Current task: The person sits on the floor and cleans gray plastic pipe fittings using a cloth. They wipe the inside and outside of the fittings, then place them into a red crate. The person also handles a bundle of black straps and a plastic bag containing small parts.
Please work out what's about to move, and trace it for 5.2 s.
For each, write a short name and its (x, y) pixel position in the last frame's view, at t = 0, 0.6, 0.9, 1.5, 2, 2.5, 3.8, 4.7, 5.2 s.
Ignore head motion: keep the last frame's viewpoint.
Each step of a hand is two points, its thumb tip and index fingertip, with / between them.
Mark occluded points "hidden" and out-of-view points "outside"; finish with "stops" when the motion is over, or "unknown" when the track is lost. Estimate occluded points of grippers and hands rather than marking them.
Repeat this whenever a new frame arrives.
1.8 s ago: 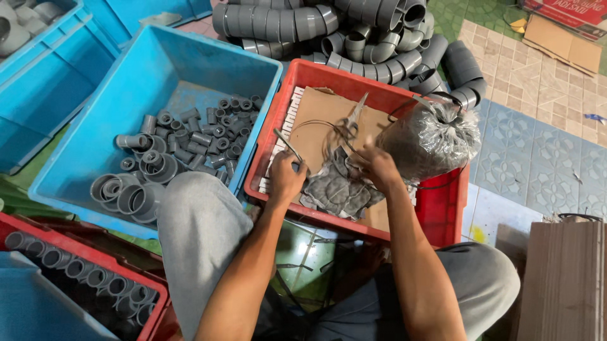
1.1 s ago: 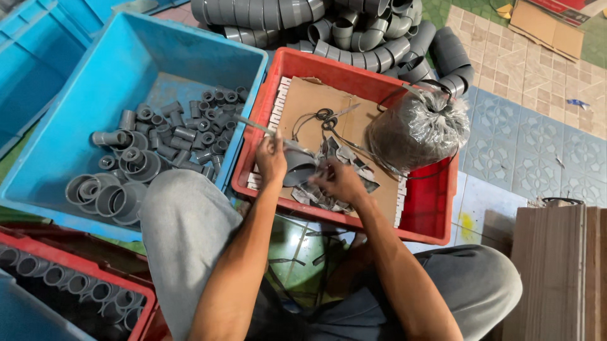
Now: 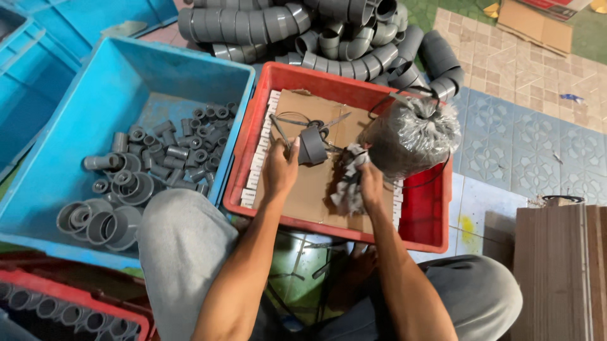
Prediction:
gray plastic pipe fitting: (312, 146) (316, 157) (301, 184) (294, 184) (297, 187) (295, 184) (300, 177) (295, 176) (306, 184)
dirty gray cloth: (349, 180) (335, 185) (339, 195) (325, 186) (335, 185) (326, 185) (340, 185) (330, 186) (337, 184)
thin metal scraping tool: (281, 132) (307, 132) (286, 156) (285, 158) (291, 167) (283, 166) hidden hidden hidden
left hand: (297, 139)/(290, 148) (301, 142)/(299, 140) (288, 172)/(282, 177) (299, 171)/(280, 174) (308, 161)/(287, 179) (296, 165)/(282, 177) (305, 169)/(282, 171) (300, 164)/(273, 168) (315, 190)/(300, 160)
right hand: (360, 167)/(351, 168) (331, 166)/(332, 165) (337, 169)/(331, 171) (300, 174)/(306, 181) (313, 175)/(317, 182) (305, 170)/(316, 188) (322, 170)/(326, 185) (311, 172)/(318, 191) (328, 161)/(337, 149)

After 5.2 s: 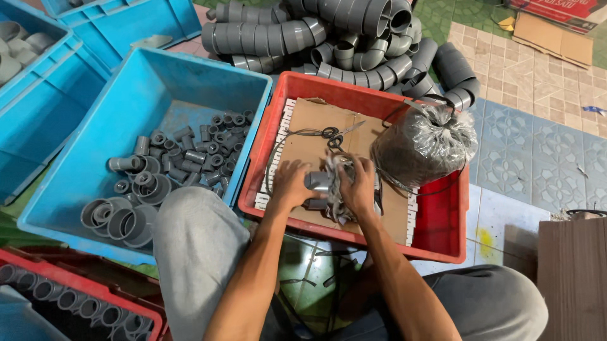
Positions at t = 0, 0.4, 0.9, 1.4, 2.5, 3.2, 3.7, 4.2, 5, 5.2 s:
gray plastic pipe fitting: (318, 189) (306, 203) (306, 199) (302, 180) (322, 194) (330, 196) (321, 200) (321, 196) (315, 246) (311, 251)
dirty gray cloth: (349, 189) (347, 204) (342, 201) (345, 199) (349, 200) (342, 209) stops
left hand: (327, 195)/(313, 166) (293, 153)/(292, 165) (324, 206)/(308, 171) (302, 204)/(295, 159) (318, 222)/(319, 177) (327, 221)/(326, 176) (294, 205)/(297, 195) (296, 194)/(302, 191) (288, 179)/(295, 177) (291, 179)/(299, 177)
right hand: (340, 166)/(350, 154) (318, 166)/(318, 180) (331, 159)/(330, 164) (359, 200)/(353, 197) (365, 211)/(365, 208) (353, 205)/(347, 196) (344, 201)/(340, 196) (320, 224)/(327, 181) (318, 245)/(323, 223) (308, 243)/(312, 220)

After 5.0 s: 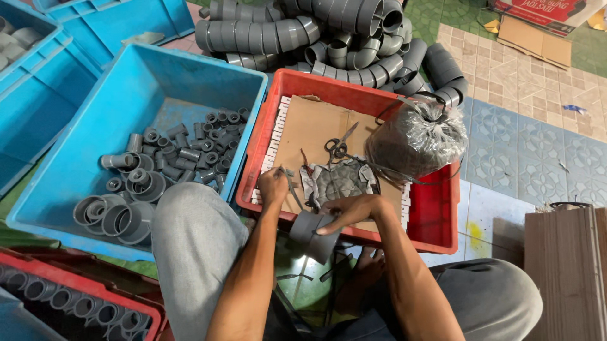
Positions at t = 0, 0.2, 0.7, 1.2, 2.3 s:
gray plastic pipe fitting: (314, 236) (310, 240) (299, 245) (330, 196) (345, 194)
thin metal scraping tool: (292, 190) (292, 194) (293, 167) (367, 127) (363, 142)
left hand: (286, 172)/(292, 170) (289, 171)/(297, 169) (293, 155)/(303, 154) (318, 174)/(322, 180) (360, 181)/(341, 166)
right hand: (318, 233)/(321, 214) (308, 231)/(310, 211) (294, 212)/(297, 215) (343, 145)/(341, 159) (342, 215)/(354, 192)

